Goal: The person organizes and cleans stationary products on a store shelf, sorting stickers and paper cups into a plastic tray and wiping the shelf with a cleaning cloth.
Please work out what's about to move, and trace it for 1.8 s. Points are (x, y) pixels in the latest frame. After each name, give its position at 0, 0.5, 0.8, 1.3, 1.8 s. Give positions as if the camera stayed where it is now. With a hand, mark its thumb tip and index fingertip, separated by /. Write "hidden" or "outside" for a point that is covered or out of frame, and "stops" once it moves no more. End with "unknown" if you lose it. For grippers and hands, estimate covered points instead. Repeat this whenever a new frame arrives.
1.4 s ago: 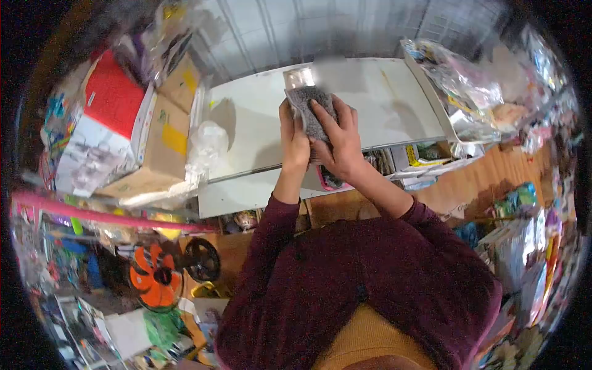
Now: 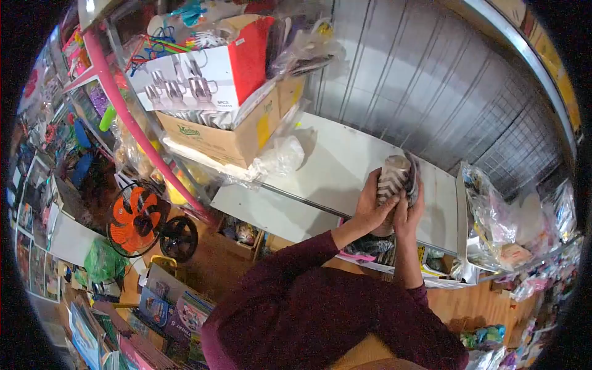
stack of patterned paper cups: (392, 180) (391, 188) (457, 185) (453, 192) (450, 201)
grey cleaning cloth: (412, 180) (406, 212) (455, 215) (451, 217) (445, 225)
white printed plastic package: (208, 11) (208, 11) (208, 11) (219, 4) (208, 0)
left hand: (395, 194)/(383, 168) (385, 187)/(383, 166) (336, 125)/(329, 96) (211, 14)/outside (192, 22)/outside
right hand: (400, 193)/(412, 173) (380, 223)/(407, 196) (435, 212)/(463, 205) (437, 223)/(461, 215) (435, 226)/(454, 220)

